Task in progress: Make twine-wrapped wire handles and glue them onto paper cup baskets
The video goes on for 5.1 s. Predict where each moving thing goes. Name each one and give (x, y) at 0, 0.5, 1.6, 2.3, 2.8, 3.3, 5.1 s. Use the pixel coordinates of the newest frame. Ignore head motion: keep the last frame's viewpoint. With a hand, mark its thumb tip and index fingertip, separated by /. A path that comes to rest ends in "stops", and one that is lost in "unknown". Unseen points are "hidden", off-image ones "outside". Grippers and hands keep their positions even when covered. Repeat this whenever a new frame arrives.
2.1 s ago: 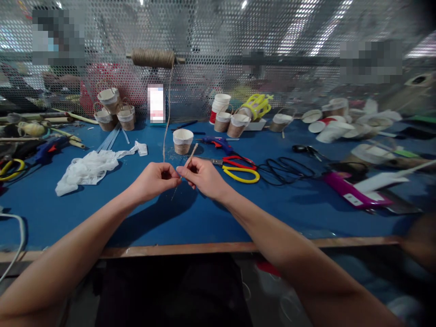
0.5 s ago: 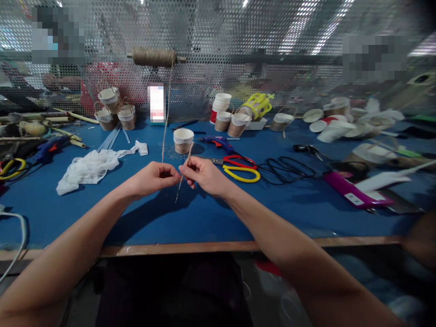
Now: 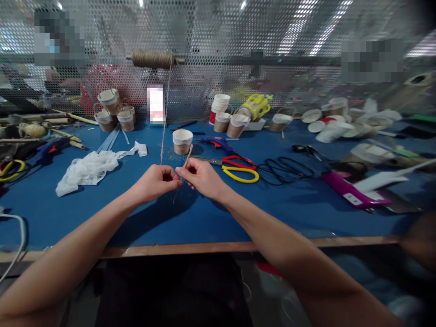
twine-wrapped wire: (183, 173) (184, 170) (186, 174) (186, 174) (183, 176) (184, 174) (164, 155)
strand of jute twine: (161, 159) (162, 158) (162, 162) (166, 162) (164, 161) (162, 161) (125, 144)
left hand: (182, 184)/(175, 186) (182, 184)/(177, 183) (184, 188)/(183, 189) (187, 181)/(182, 186) (183, 183)/(178, 187) (182, 183)/(178, 187) (165, 167)/(161, 174)
right hand: (176, 168)/(186, 175) (177, 166)/(184, 173) (177, 170)/(186, 177) (175, 171)/(183, 176) (178, 170)/(183, 176) (178, 169)/(183, 175) (153, 217)/(144, 221)

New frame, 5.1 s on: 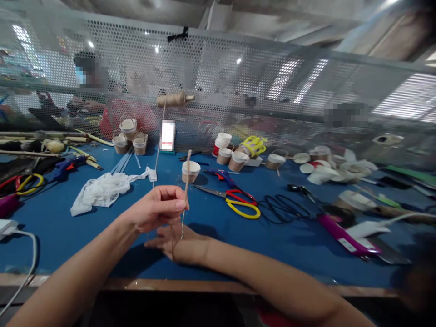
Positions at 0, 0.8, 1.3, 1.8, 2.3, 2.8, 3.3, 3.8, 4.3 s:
twine-wrapped wire: (186, 193) (194, 198) (193, 198) (193, 196) (192, 200) (192, 199) (192, 205) stops
strand of jute twine: (154, 180) (174, 187) stops
left hand: (188, 205)/(181, 209) (192, 207)/(187, 212) (189, 208)/(184, 212) (191, 212)/(184, 210) (193, 213)/(186, 213) (192, 212)/(184, 213) (191, 211)/(186, 216) (190, 209)/(185, 215) (193, 213)/(186, 215)
right hand: (160, 247)/(150, 251) (188, 198)/(190, 201) (188, 199)/(191, 203) (186, 197)/(190, 202) (186, 198)/(191, 204) (185, 198)/(193, 206) (187, 198)/(192, 206) stops

